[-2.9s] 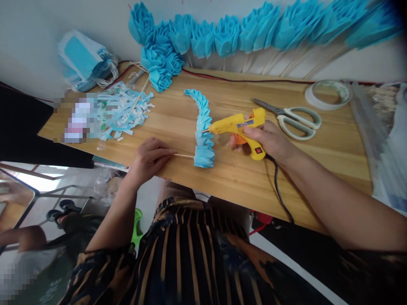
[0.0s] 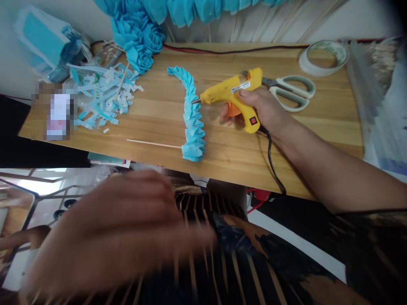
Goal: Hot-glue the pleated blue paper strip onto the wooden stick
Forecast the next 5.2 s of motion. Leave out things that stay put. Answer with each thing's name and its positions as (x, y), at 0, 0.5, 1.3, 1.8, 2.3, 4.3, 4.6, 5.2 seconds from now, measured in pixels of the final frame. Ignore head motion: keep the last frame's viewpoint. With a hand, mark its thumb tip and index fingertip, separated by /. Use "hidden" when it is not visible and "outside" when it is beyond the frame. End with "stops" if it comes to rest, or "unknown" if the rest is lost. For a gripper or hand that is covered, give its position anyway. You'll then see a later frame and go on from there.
thin wooden stick: (155, 144) (165, 146) (167, 143) (168, 143) (168, 144) (167, 142) stops
right hand: (230, 89)/(221, 104) (229, 85)/(224, 102) (236, 86)/(230, 105) (236, 86)/(228, 105) (237, 77)/(220, 96) unknown

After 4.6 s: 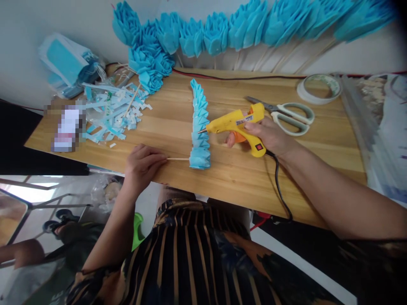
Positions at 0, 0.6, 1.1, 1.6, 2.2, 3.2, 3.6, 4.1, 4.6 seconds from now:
yellow hot glue gun: (241, 122) (240, 125) (238, 124) (235, 129) (235, 128) (236, 130) stops
right hand: (242, 122)/(234, 140) (239, 126)/(232, 143) (235, 126)/(231, 141) (232, 133)/(229, 145) (232, 131)/(230, 144) (234, 134)/(230, 144) (234, 134)/(232, 147) stops

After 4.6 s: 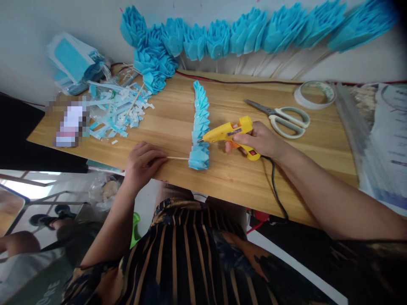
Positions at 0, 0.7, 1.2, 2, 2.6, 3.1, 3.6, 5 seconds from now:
yellow hot glue gun: (233, 133) (235, 136) (252, 109) (252, 86) (247, 88) (248, 87) (246, 86) (232, 76)
pleated blue paper strip: (201, 125) (201, 125) (201, 125) (201, 125) (201, 131) (202, 129) (203, 132) (204, 133)
left hand: (166, 156)/(166, 158) (167, 156)/(166, 159) (166, 156)/(166, 158) (162, 141)/(166, 138) (192, 88)/(194, 87) (194, 85)/(189, 90) (196, 86)/(186, 92) (195, 89)/(192, 94)
right hand: (231, 136)/(230, 149) (231, 140)/(232, 151) (252, 102)/(238, 119) (245, 88)/(239, 87) (243, 92)/(240, 91) (242, 91)/(240, 90) (241, 91)/(240, 94) (230, 74)/(224, 93)

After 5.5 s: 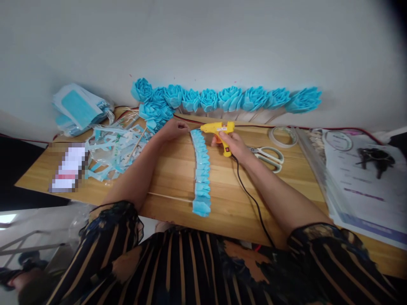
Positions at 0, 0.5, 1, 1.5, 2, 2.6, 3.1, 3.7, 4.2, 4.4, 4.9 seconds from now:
right hand: (219, 131)/(212, 143) (215, 136)/(212, 146) (214, 137)/(211, 146) (215, 136)/(211, 145) (218, 132)/(214, 141) (221, 129)/(215, 138) (215, 134)/(213, 145) (212, 137)/(211, 147) (215, 134)/(212, 144) (219, 132)/(212, 142) (224, 125)/(216, 143)

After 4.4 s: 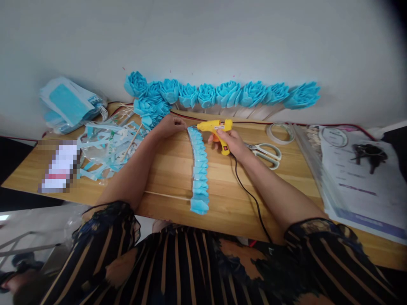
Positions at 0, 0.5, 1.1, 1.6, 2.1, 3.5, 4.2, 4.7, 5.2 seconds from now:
right hand: (217, 129)/(210, 139) (223, 121)/(214, 139) (210, 135)/(209, 140) (212, 138)/(207, 135) (215, 135)/(209, 128) (210, 137)/(211, 137) (210, 139)/(210, 139) (208, 139)/(209, 141) (206, 141)/(207, 141)

